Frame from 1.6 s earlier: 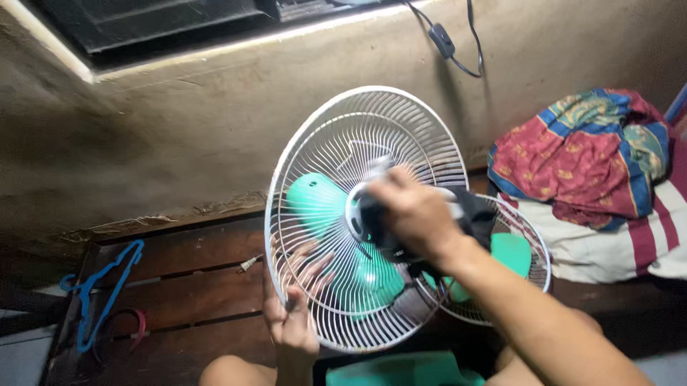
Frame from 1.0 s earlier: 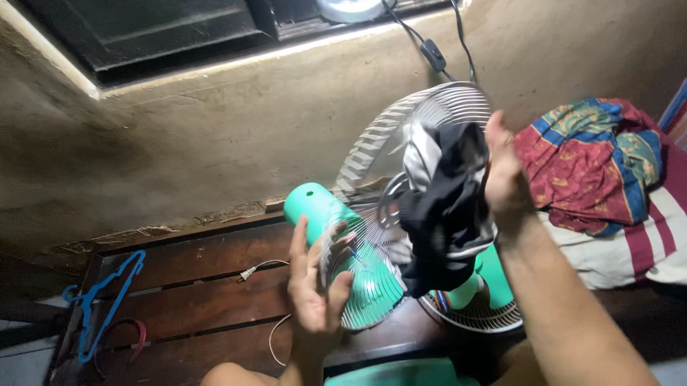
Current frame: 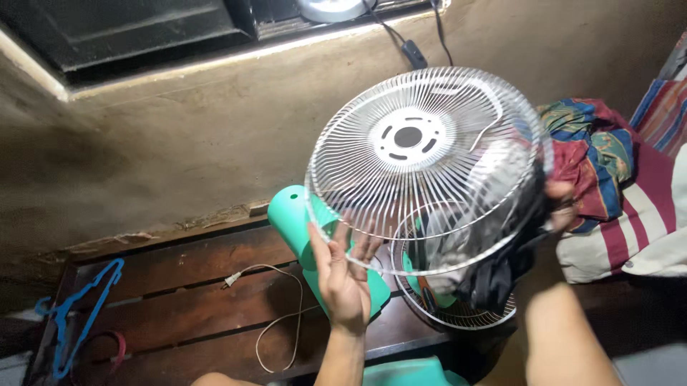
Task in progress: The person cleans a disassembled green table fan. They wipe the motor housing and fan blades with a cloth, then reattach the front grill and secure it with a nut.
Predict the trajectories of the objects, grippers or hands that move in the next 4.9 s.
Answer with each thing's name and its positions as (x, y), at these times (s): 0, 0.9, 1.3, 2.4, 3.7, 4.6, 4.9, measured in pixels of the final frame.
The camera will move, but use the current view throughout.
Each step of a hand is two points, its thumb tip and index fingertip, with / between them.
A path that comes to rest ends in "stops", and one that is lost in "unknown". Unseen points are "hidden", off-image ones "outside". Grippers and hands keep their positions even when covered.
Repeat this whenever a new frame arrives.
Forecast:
white wire rear fan grill: (427, 166) (308, 241) (306, 241) (337, 218) (347, 227) (340, 234) (345, 232)
black and gray cloth: (499, 236) (421, 259) (401, 273) (364, 307) (364, 274) (365, 267) (351, 262)
left hand: (328, 244)/(309, 219) (224, 303)/(238, 293) (226, 307)/(240, 303) (262, 291)/(276, 287) (270, 293)/(288, 301) (270, 295)/(290, 305) (283, 290)/(302, 305)
right hand: (542, 182)/(510, 169) (422, 225)/(419, 204) (358, 299)/(329, 271) (327, 337)/(304, 313) (340, 247)/(334, 219) (340, 247)/(333, 221) (328, 237)/(306, 220)

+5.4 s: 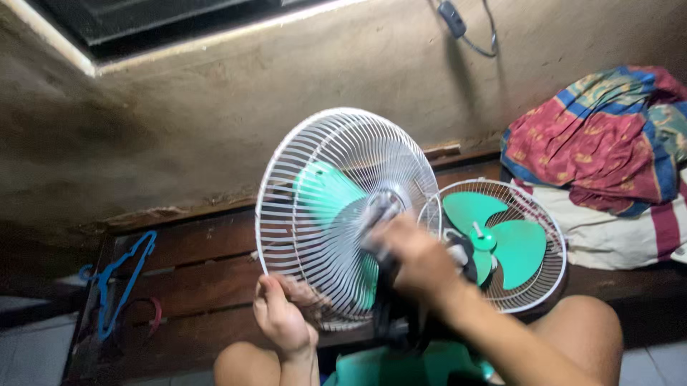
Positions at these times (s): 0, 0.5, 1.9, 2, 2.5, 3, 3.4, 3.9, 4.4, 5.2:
white wire rear fan grill: (346, 218) (346, 212) (340, 210) (337, 210) (342, 215) (338, 215) (343, 207) (364, 212) (354, 202) (357, 192)
black and gray cloth: (397, 273) (417, 270) (408, 262) (410, 262) (423, 269) (424, 297) (411, 277) (425, 283) (401, 292) (366, 285)
left hand: (262, 278)/(285, 288) (260, 281)/(286, 286) (251, 272)/(275, 283) (250, 275)/(277, 286) (255, 272)/(278, 280) (253, 272)/(276, 278) (252, 263)/(275, 271) (283, 258)/(294, 248) (280, 275)/(303, 274) (287, 265)/(312, 271)
right hand: (392, 254)/(369, 232) (414, 228)/(394, 192) (407, 227)/(385, 192) (411, 229)/(387, 191) (416, 232)/(394, 192) (422, 263)/(387, 225) (393, 243)/(381, 210) (403, 238)/(399, 228) (377, 255)/(375, 222) (350, 263)/(338, 236)

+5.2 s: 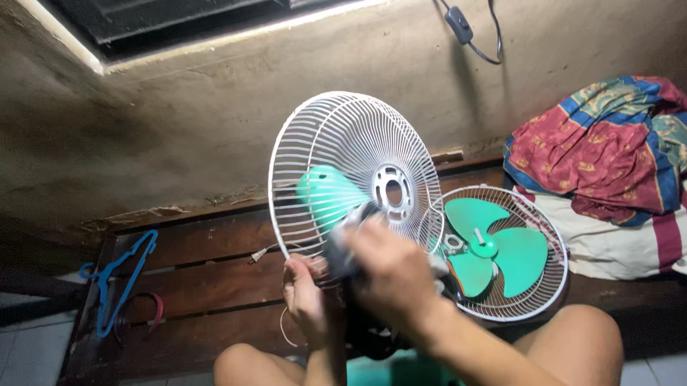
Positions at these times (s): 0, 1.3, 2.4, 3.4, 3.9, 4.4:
white wire rear fan grill: (356, 191) (339, 205) (324, 203) (339, 197) (349, 187) (348, 197)
black and gray cloth: (365, 284) (401, 310) (453, 318) (433, 280) (370, 284) (385, 295)
left hand: (286, 264)/(311, 269) (262, 274)/(287, 276) (232, 254)/(261, 260) (274, 265)/(308, 260) (297, 260)/(325, 270) (278, 273)/(310, 276)
right hand: (349, 261)/(338, 234) (402, 276)/(385, 238) (448, 285)/(409, 242) (441, 244)/(433, 226) (357, 280)/(346, 258) (391, 288)/(382, 263)

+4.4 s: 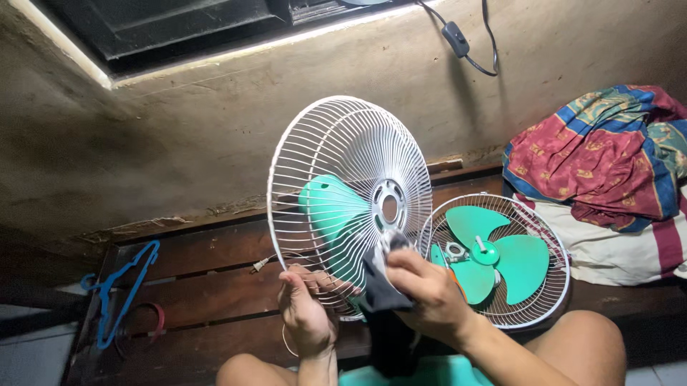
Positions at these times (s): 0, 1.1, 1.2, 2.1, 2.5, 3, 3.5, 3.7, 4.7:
white wire rear fan grill: (350, 204) (359, 235) (354, 250) (354, 220) (355, 207) (358, 206) (367, 211) (354, 200) (357, 204)
black and gray cloth: (386, 300) (413, 310) (418, 315) (398, 294) (390, 279) (418, 277) (419, 269) (401, 264) (412, 284)
left hand: (282, 278)/(313, 281) (320, 247)/(327, 245) (318, 247)/(325, 245) (290, 274)/(314, 283) (286, 262)/(309, 276) (293, 273)/(317, 279) (301, 268)/(325, 280) (282, 264)/(309, 269) (287, 267)/(313, 280)
right hand: (392, 293)/(383, 268) (398, 306)/(402, 278) (395, 306)/(401, 278) (392, 286)/(371, 259) (393, 277)/(366, 243) (397, 241)/(396, 217) (407, 228)/(406, 200) (395, 266)/(393, 231) (408, 238)/(395, 221)

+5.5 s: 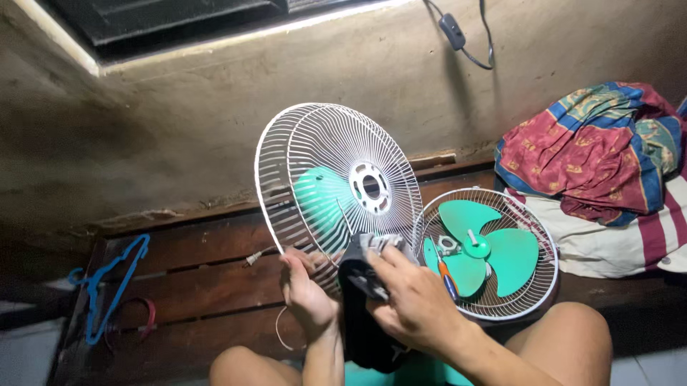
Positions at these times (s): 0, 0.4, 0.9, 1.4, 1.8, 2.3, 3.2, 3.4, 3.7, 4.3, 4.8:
white wire rear fan grill: (338, 196) (338, 202) (366, 212) (383, 194) (357, 219) (339, 211) (352, 210) (351, 213) (344, 208) (344, 216) (345, 219)
black and gray cloth: (370, 300) (413, 284) (405, 308) (409, 296) (409, 280) (375, 287) (386, 285) (383, 290) (380, 286) (396, 283) (387, 290)
left hand: (280, 260)/(307, 269) (274, 255)/(301, 265) (295, 238)/(318, 247) (367, 273)/(372, 254) (312, 266)/(334, 270) (282, 266)/(310, 271) (282, 258)/(314, 266) (285, 258)/(313, 262) (273, 265)/(304, 271) (282, 264)/(309, 260) (286, 265)/(314, 270)
right hand: (375, 303)/(365, 255) (413, 254)/(408, 233) (389, 291)/(396, 269) (396, 248)/(406, 230) (407, 217)/(410, 199) (395, 268)/(377, 234) (390, 274)/(379, 251) (385, 273)/(373, 250) (384, 273)/(371, 251) (403, 272)/(392, 248) (391, 291)/(382, 268)

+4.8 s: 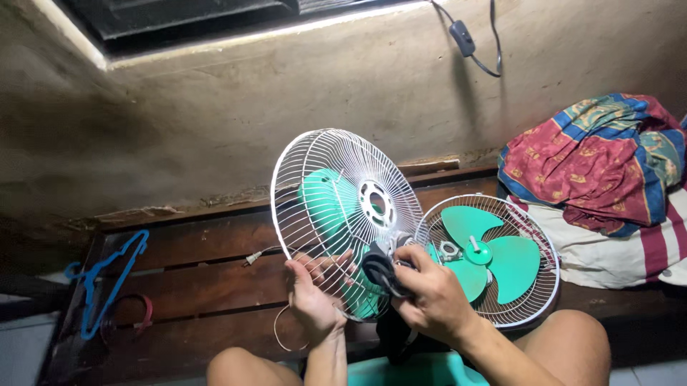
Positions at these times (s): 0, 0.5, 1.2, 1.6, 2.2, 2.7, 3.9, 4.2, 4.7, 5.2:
white wire rear fan grill: (347, 220) (354, 211) (351, 224) (367, 228) (365, 216) (346, 220) (331, 222) (325, 218) (323, 191) (326, 173)
black and gray cloth: (389, 292) (382, 288) (412, 291) (421, 301) (419, 288) (427, 265) (422, 248) (425, 258) (413, 267) (418, 223)
left hand: (287, 266)/(315, 271) (295, 255)/(324, 266) (285, 260)/(318, 268) (294, 257)/(320, 266) (340, 299)/(337, 277) (279, 281)/(316, 281) (254, 291)/(281, 267) (246, 292)/(282, 289) (290, 279)/(291, 291) (305, 268)/(311, 274)
right hand: (393, 293)/(383, 270) (378, 319)/(370, 300) (417, 274)/(401, 226) (399, 280)/(404, 253) (394, 261)/(394, 240) (420, 214)/(426, 194) (420, 222)/(411, 204) (419, 228)/(420, 212) (422, 242)/(420, 232) (428, 201)/(428, 192)

